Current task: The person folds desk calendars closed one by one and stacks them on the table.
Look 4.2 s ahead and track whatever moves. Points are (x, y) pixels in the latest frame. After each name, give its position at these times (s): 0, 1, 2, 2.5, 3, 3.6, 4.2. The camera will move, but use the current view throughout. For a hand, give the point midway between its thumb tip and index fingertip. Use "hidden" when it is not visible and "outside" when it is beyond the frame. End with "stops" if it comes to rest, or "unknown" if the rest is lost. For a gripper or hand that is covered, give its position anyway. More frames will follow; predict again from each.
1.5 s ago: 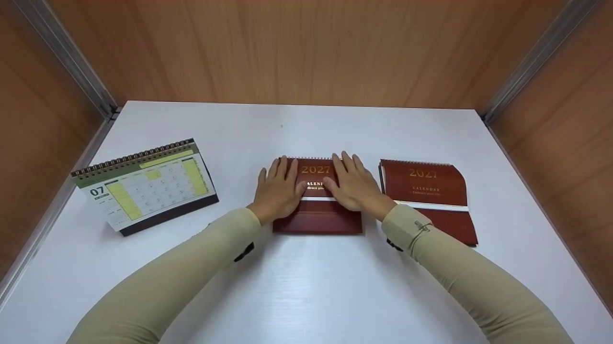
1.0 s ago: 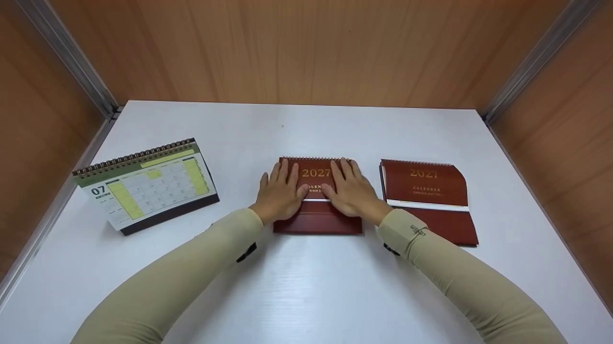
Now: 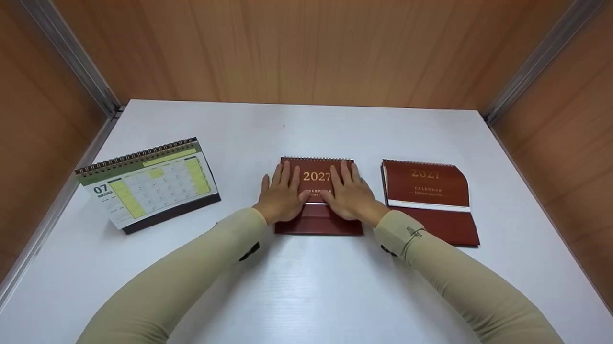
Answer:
left hand: (300, 178) (299, 179) (286, 181) (282, 180) (278, 181) stops
right hand: (323, 178) (322, 179) (340, 178) (349, 178) (351, 173) stops

